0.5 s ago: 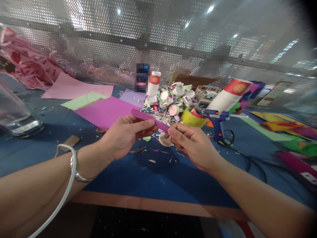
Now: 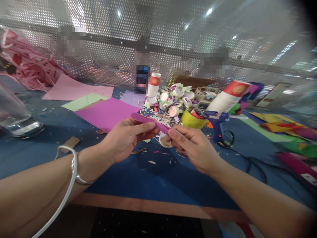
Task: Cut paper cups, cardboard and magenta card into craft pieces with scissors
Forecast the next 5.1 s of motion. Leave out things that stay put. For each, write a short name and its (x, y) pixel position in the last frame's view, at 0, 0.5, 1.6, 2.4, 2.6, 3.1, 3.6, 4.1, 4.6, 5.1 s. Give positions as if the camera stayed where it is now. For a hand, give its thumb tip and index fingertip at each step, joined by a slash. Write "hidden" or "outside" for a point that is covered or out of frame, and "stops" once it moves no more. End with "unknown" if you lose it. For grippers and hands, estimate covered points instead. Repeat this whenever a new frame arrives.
magenta card strip: (151, 123) (150, 122) (150, 133) (147, 126) (147, 127) (147, 128) (146, 128) (143, 123) (141, 122) (146, 139)
small metal scissors: hidden hidden (175, 130) (169, 133) (170, 133) (169, 134) (168, 134) (169, 131) (161, 160) (161, 166)
left hand: (156, 123)/(158, 124) (156, 123)/(157, 123) (171, 142)/(166, 137) (163, 130)/(153, 128) (163, 133)/(153, 129) (164, 132)/(153, 129) (165, 132)/(153, 129) (161, 126)/(150, 125) (158, 130)/(152, 132) (154, 152)/(147, 155)
right hand: (170, 130)/(169, 143) (170, 129)/(173, 145) (165, 134)/(169, 139) (169, 129)/(168, 146) (169, 129)/(168, 146) (169, 130)/(169, 147) (168, 130)/(171, 149) (170, 126)/(169, 144) (154, 167)/(158, 163) (159, 170)/(162, 169)

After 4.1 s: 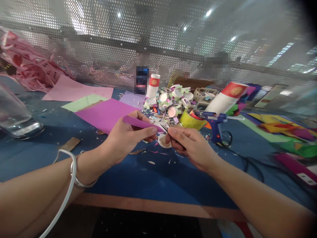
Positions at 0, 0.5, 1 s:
magenta card strip: (143, 124) (141, 123) (145, 140)
small metal scissors: (168, 132) (161, 160) (160, 166)
left hand: (160, 127)/(150, 126) (157, 131)/(152, 132) (153, 153)/(146, 155)
right hand: (168, 127)/(168, 144) (153, 167)/(158, 163) (158, 170)/(161, 169)

